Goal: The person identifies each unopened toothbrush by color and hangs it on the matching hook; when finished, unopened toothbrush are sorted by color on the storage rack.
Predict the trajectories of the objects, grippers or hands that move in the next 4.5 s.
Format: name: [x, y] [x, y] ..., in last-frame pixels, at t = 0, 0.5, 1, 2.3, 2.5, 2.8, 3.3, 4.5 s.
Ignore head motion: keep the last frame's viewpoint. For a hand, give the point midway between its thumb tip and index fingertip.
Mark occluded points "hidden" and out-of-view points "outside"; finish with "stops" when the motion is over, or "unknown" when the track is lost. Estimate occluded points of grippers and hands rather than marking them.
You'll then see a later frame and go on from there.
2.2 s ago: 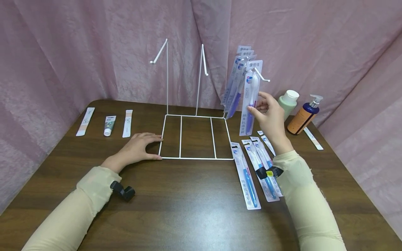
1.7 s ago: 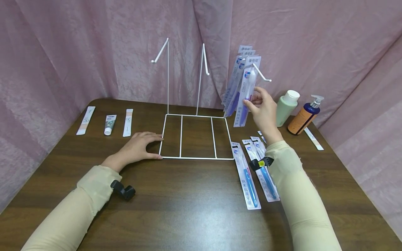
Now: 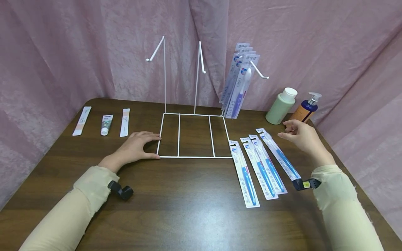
packaged blue toothbrush: [278, 154] [278, 154] [279, 155] [288, 138] [289, 131] [288, 122] [285, 104] [215, 102]
right hand: [278, 129] [278, 145] [274, 151] [286, 135] [289, 128] [288, 120] [285, 109] [218, 107]

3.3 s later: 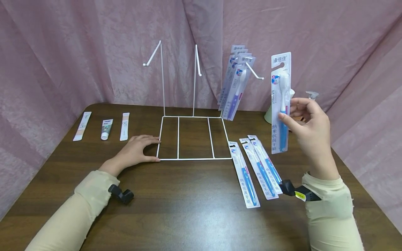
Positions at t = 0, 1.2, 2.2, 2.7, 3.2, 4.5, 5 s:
packaged blue toothbrush: [281, 103] [211, 103] [199, 91] [197, 83] [196, 81] stops
right hand: [281, 108] [215, 108] [201, 95] [198, 88] [197, 86] [228, 115] [247, 130]

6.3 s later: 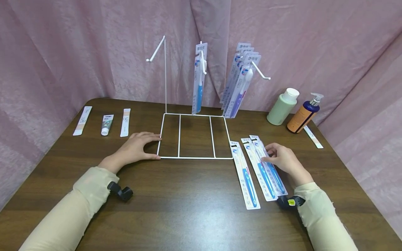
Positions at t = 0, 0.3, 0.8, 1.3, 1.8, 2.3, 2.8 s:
packaged blue toothbrush: [269, 165] [268, 165] [271, 166] [276, 159] [286, 142] [291, 115] [248, 108]
right hand: [262, 154] [260, 154] [262, 152] [270, 146] [284, 128] [292, 103] [247, 97]

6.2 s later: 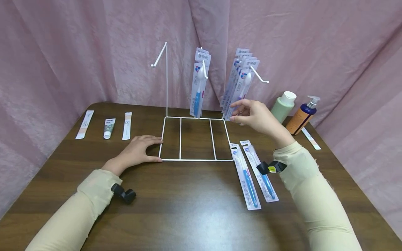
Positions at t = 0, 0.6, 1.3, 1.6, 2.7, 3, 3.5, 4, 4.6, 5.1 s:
packaged blue toothbrush: [259, 171] [259, 171] [259, 171] [259, 171] [262, 170] [263, 167] [273, 151] [283, 131] [272, 114] [237, 109]
right hand: [228, 113] [250, 146] [254, 165] [253, 165] [257, 165] [260, 161] [272, 146] [283, 130] [272, 118] [240, 114]

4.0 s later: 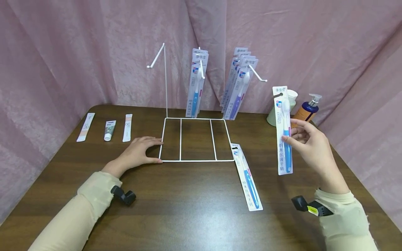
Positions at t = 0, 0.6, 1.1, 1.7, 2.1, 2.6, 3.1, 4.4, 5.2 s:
packaged blue toothbrush: [283, 130] [271, 113] [236, 109] [215, 107] [208, 108] [204, 100] [201, 94] [196, 90] [196, 90]
right hand: [283, 129] [271, 117] [238, 114] [217, 112] [211, 112] [206, 104] [203, 98] [222, 119] [237, 150]

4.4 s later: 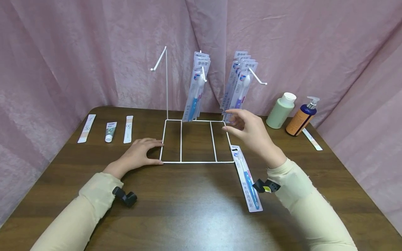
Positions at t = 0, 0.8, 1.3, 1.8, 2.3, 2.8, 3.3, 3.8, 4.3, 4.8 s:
packaged blue toothbrush: [247, 178] [247, 178] [247, 178] [247, 178] [248, 178] [253, 171] [264, 150] [276, 124] [255, 112] [225, 111]
right hand: [222, 121] [237, 152] [239, 166] [239, 173] [241, 170] [249, 164] [262, 145] [277, 124] [256, 116] [226, 114]

